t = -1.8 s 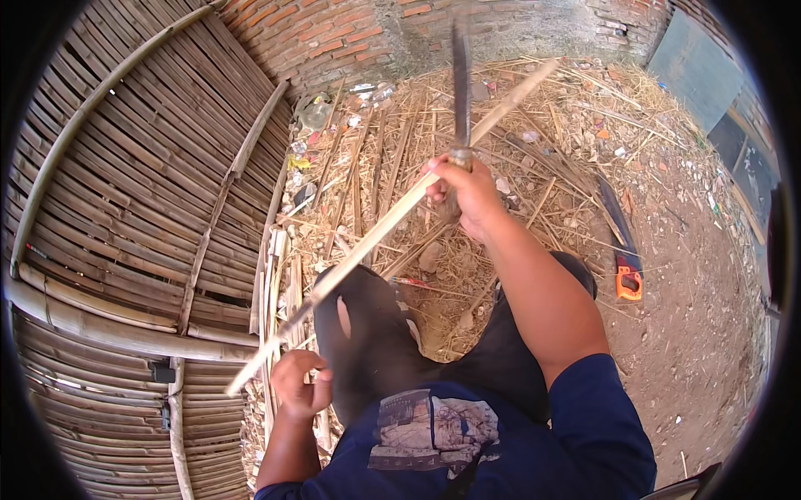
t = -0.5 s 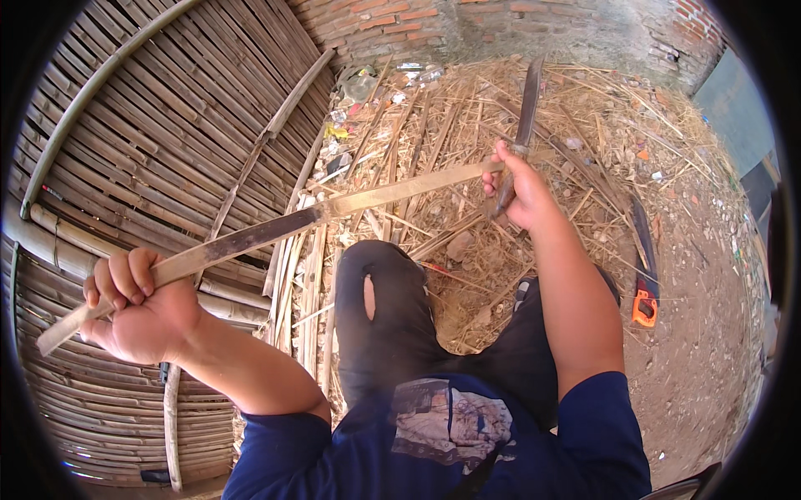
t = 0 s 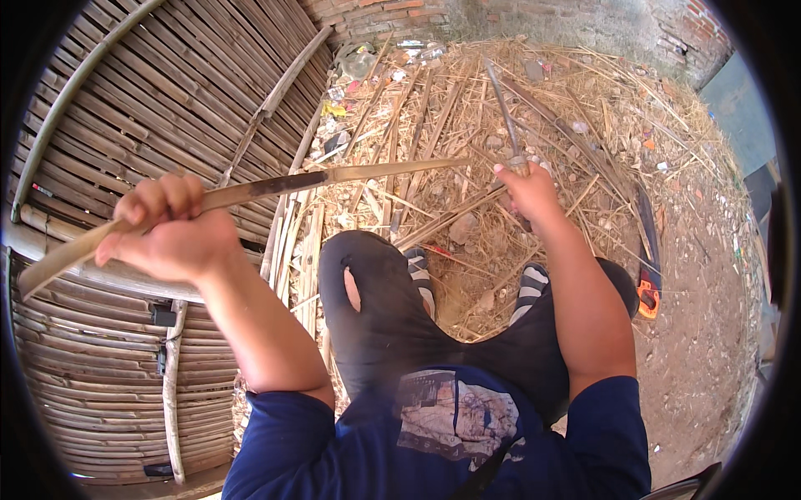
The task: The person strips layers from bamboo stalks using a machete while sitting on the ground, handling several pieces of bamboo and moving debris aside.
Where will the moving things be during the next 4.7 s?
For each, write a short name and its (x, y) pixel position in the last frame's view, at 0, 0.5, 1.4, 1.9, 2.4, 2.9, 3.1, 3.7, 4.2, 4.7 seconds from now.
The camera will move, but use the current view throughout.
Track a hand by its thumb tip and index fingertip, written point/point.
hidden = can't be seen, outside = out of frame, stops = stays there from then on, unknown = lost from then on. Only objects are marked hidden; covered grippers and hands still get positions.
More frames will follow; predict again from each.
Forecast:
machete with wooden handle: (509, 127) (369, 116) (378, 157) (333, 168) (321, 177) (361, 168) (323, 178) (308, 181) (319, 174) (317, 168)
long bamboo strip with dark patch: (350, 172) (346, 154) (345, 155) (345, 157) (342, 164) (343, 163) (348, 163) (344, 164) (343, 160) (348, 156)
left hand: (90, 269)/(143, 209) (112, 198)/(172, 159) (122, 203)/(181, 169) (120, 204)/(175, 170) (127, 217)/(177, 184) (124, 212)/(176, 180) (120, 219)/(174, 181) (123, 213)/(173, 177) (123, 212)/(175, 176) (123, 207)/(177, 168)
right hand: (498, 167)/(507, 178) (401, 187)/(419, 177) (418, 212)/(422, 195) (378, 221)/(383, 206) (380, 225)/(380, 206) (404, 220)/(406, 205) (380, 222)/(378, 210) (376, 225)/(376, 203) (381, 222)/(379, 193) (384, 220)/(382, 192)

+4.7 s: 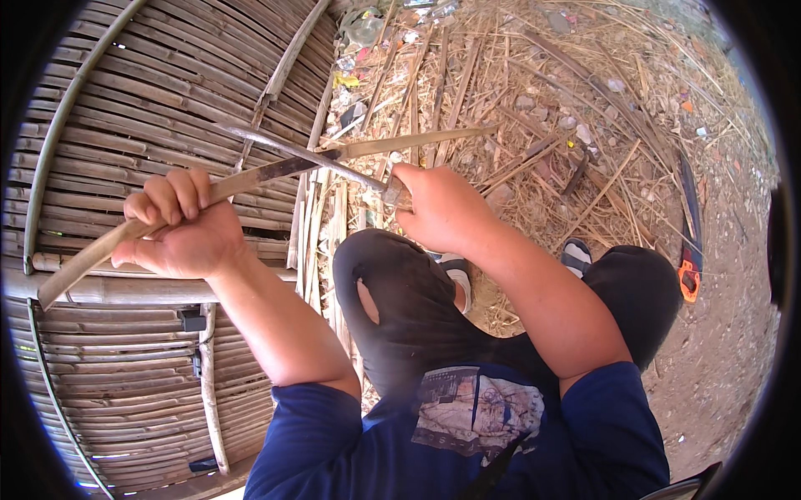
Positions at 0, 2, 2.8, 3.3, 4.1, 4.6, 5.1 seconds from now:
machete with wooden handle: (320, 161) (327, 169) (291, 182) (313, 194) (389, 158) (349, 176) (343, 182)
long bamboo strip with dark patch: (350, 150) (355, 156) (349, 166) stops
left hand: (106, 269)/(148, 211) (67, 321)/(95, 280) (75, 333)/(107, 298) (82, 332)/(113, 294) (79, 341)/(109, 298) (83, 339)/(112, 299) (86, 331)/(116, 293)
right hand: (406, 215)/(402, 180) (404, 224)/(407, 200) (379, 234)/(387, 206) (388, 239)/(389, 221) (429, 210)/(430, 194) (413, 217)/(415, 200) (408, 224)/(407, 208)

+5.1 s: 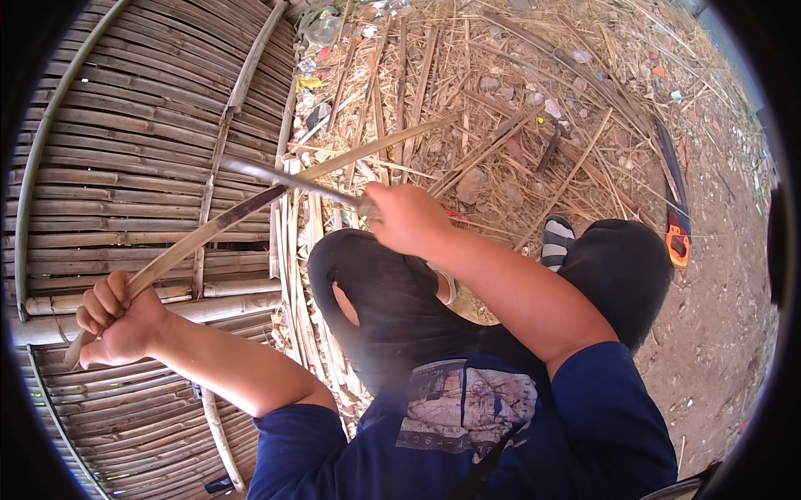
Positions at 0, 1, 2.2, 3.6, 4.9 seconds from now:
machete with wooden handle: (307, 186) (385, 152) (406, 160) (371, 150) (396, 143)
left hand: (82, 368)/(102, 328) (89, 365)/(107, 322) (94, 375)/(112, 339) (86, 356)/(115, 343) (83, 343)/(107, 321)
right hand: (377, 220)/(374, 204) (429, 197)/(429, 185) (434, 202)/(437, 191) (412, 196)/(411, 184) (433, 183)/(436, 170)

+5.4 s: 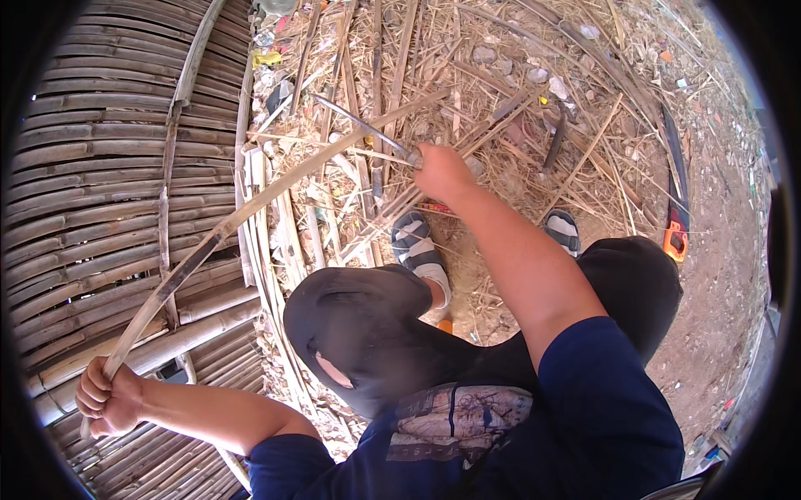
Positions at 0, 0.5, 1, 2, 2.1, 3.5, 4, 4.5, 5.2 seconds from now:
machete with wooden handle: (373, 131) (382, 126) (299, 221) (408, 123) (396, 137) (362, 165) (418, 153) stops
long bamboo strip with dark patch: (269, 194) (271, 196) (273, 198) (275, 197) (276, 198) hidden (243, 213) stops
right hand: (422, 172)/(420, 159) (418, 179)/(421, 164) (369, 211)/(367, 202) (442, 168)/(446, 158) (425, 185)/(430, 174) (418, 208)/(417, 190) (437, 202)/(442, 189) (437, 204)/(440, 188) (433, 201)/(435, 188)

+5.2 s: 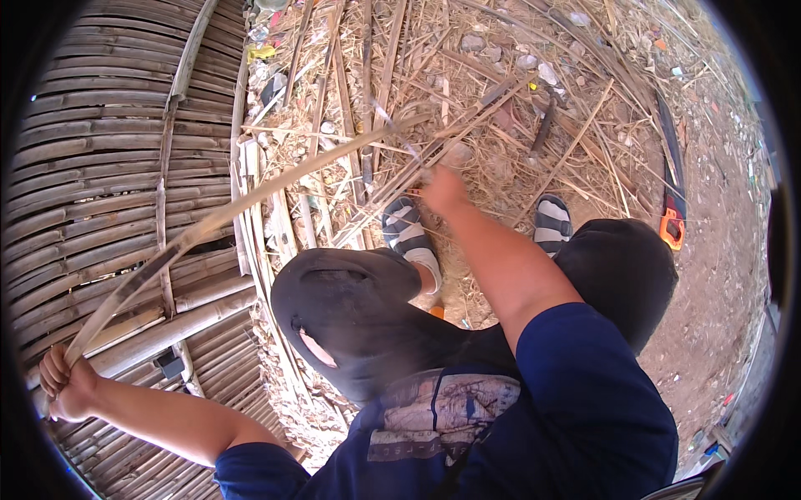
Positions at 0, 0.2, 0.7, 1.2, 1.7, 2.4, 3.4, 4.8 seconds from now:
machete with wooden handle: (404, 141) (405, 137) (355, 162) (346, 163) (406, 139) (416, 138) (432, 125) hidden
long bamboo strip with dark patch: (239, 205) (238, 206) (238, 205) (238, 204) (241, 206) (242, 206) (243, 211) (343, 111)
right hand: (420, 185)/(423, 172) (431, 184)/(433, 173) (406, 190)/(408, 174) (388, 193)/(391, 180) (432, 184)/(432, 176) (443, 185)/(448, 173) (450, 177)/(458, 162) (630, 46)/(651, 47)

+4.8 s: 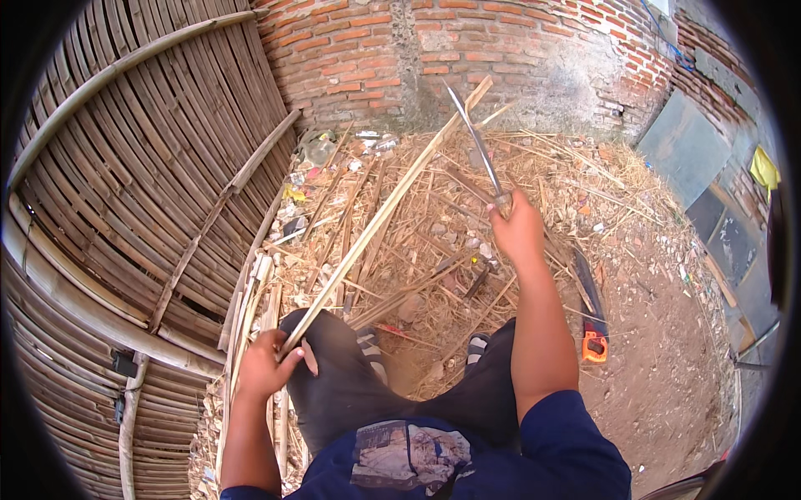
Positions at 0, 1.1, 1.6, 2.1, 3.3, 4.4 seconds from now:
machete with wooden handle: (479, 145) (461, 167) (460, 171) (456, 175) (403, 253) (447, 219)
long bamboo strip with dark patch: (374, 225) (367, 254) (367, 254) (367, 254) (356, 282) (369, 301)
left hand: (300, 354)/(278, 339) (400, 485)/(401, 474) outside/(283, 488) unknown
right hand: (492, 208)/(508, 205) (477, 221)/(491, 218) (474, 221)/(489, 215) (471, 226)/(488, 219) (461, 243)/(464, 233) (486, 243)/(488, 232)

